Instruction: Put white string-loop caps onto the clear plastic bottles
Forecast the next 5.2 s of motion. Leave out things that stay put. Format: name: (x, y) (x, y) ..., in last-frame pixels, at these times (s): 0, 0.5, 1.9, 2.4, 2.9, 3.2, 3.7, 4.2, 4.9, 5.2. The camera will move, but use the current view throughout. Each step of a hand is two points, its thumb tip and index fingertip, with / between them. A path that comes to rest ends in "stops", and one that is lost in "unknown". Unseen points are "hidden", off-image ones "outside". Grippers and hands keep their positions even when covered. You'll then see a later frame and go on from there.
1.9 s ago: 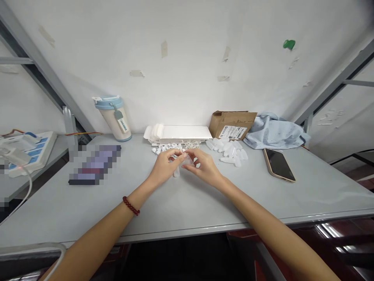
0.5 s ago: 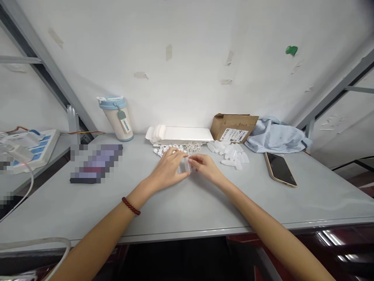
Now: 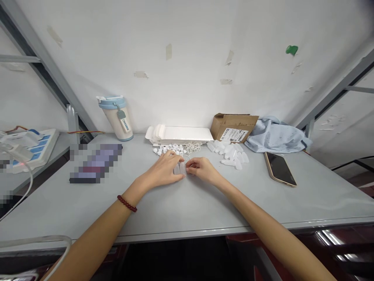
clear plastic bottle: hidden hidden (226, 160) (215, 156) (200, 155) (198, 156) (197, 156) (192, 159) (190, 156) (191, 156)
white string-loop cap: hidden hidden hidden hidden hidden hidden hidden (184, 153) (190, 149) (191, 146)
left hand: (182, 175)/(186, 164) (183, 176)/(185, 166) (178, 157)/(187, 158) (177, 158)/(187, 147) (175, 159)/(184, 157) (172, 159)/(180, 158) (175, 159)/(183, 161) (181, 158)/(189, 150) (184, 156)/(190, 148) (183, 153)/(189, 149)
right hand: (188, 170)/(185, 169) (187, 171)/(184, 169) (235, 163)/(227, 158) (219, 161)/(216, 156) (200, 159)/(198, 156) (199, 161)/(197, 158) (198, 161)/(197, 158) (192, 164)/(192, 161) (191, 159)/(191, 156) (191, 159)/(191, 155)

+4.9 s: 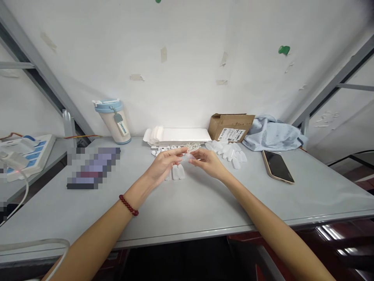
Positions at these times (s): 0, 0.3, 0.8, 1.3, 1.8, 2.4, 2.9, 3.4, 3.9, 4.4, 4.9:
clear plastic bottle: (188, 158) (189, 157) (191, 154) (191, 155) (192, 159) (188, 160) (191, 164) (188, 168) stops
left hand: (182, 158)/(188, 149) (181, 155)/(187, 150) (182, 154)/(188, 152) (186, 159)/(190, 151) (187, 165)/(195, 155) (188, 158)/(188, 161) (190, 168)/(194, 156) (190, 173)/(191, 163) (188, 175)/(188, 163) (188, 176)/(189, 165) (189, 178)/(190, 166)
right hand: (189, 160)/(189, 157) (189, 160)/(189, 156) (191, 158)/(187, 148) (192, 156)/(189, 149) (191, 155)/(186, 155) (185, 165)/(187, 159) (187, 159)/(186, 158) (188, 164)/(191, 171) (190, 166)/(189, 172) (191, 164)/(187, 167) (205, 151)/(200, 147)

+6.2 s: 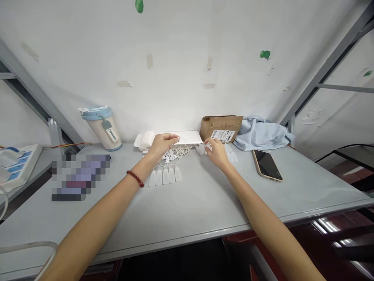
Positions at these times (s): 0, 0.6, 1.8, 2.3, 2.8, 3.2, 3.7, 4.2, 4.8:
clear plastic bottle: (203, 148) (177, 160) (178, 160) (178, 159) (179, 159) (180, 159) (179, 160) (183, 158) (183, 162)
white string-loop cap: (181, 140) (173, 156) (176, 154) (177, 154) (178, 154) (178, 153) (174, 152) (180, 150) hidden
left hand: (181, 140)/(180, 140) (172, 156)/(175, 156) (176, 158)/(179, 155) (175, 155)/(176, 155) (179, 157)/(179, 157) (180, 159)/(179, 156) (180, 159)/(179, 151) (178, 158)/(178, 149) (186, 168)/(187, 157)
right hand: (207, 148)/(204, 144) (182, 160)/(184, 158) (180, 162)/(180, 157) (181, 162)/(179, 155) (181, 163)/(178, 154) (181, 163)/(179, 157) (178, 164)/(177, 154) (183, 157)/(182, 153) (181, 158)/(182, 159)

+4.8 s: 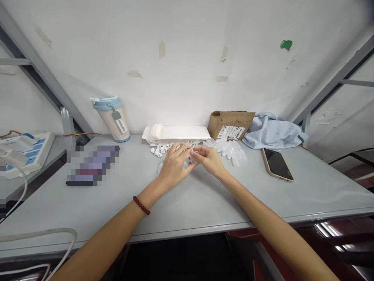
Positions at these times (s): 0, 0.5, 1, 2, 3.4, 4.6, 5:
clear plastic bottle: (192, 156) (190, 165) stops
clear plastic bottle: hidden hidden hidden (207, 147) (193, 154) stops
left hand: (195, 162)/(196, 151) (194, 171)/(195, 162) (192, 172)/(195, 162) (184, 153)/(190, 152) (183, 153)/(186, 152) (189, 155)/(187, 154) (190, 155)/(187, 153)
right hand: (191, 152)/(191, 152) (195, 160)/(195, 167) (193, 161)/(196, 169) (208, 148)/(204, 145) (195, 158)/(192, 149) stops

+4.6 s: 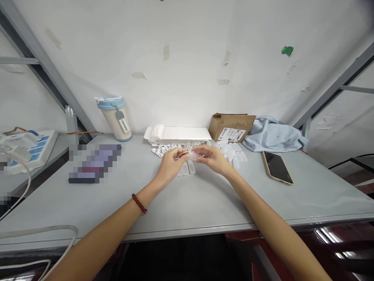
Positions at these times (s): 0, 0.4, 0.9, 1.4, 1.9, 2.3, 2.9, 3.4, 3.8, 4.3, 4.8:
clear plastic bottle: (193, 155) (193, 155) (193, 156) (193, 158) (192, 156) (192, 155) (195, 155) (195, 157) (197, 164) stops
white string-loop cap: (188, 151) (189, 151) (189, 153) (190, 155) (191, 153) (190, 152) (190, 143) (193, 148) hidden hidden hidden
left hand: (190, 155)/(189, 155) (191, 156)/(189, 154) (190, 154)/(190, 155) (192, 156)/(190, 158) (192, 154)/(188, 158) (191, 154)/(190, 157) (193, 159)/(195, 150) (196, 163)/(197, 151) (201, 170)/(201, 159) (199, 170)/(197, 162) (197, 173)/(196, 162)
right hand: (194, 159)/(192, 152) (194, 158)/(192, 152) (193, 160)/(190, 153) (192, 162)/(186, 156) (190, 160)/(188, 155) (190, 157)/(189, 153) (195, 149)/(191, 153) (195, 151)/(188, 154) (200, 155)/(198, 159) (199, 161)/(197, 165) (199, 162)/(198, 167)

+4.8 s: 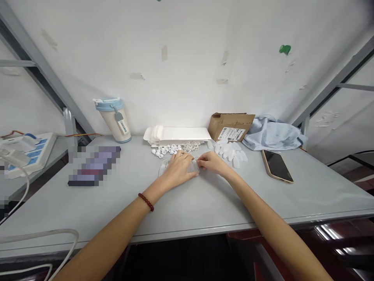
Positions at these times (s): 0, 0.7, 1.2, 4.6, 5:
left hand: (198, 174)/(196, 162) (175, 181)/(164, 162) (175, 177)/(162, 163) (181, 143)/(181, 143) (188, 150)/(191, 150)
right hand: (199, 162)/(198, 167) (188, 179)/(195, 152) (182, 177)/(194, 151) unknown

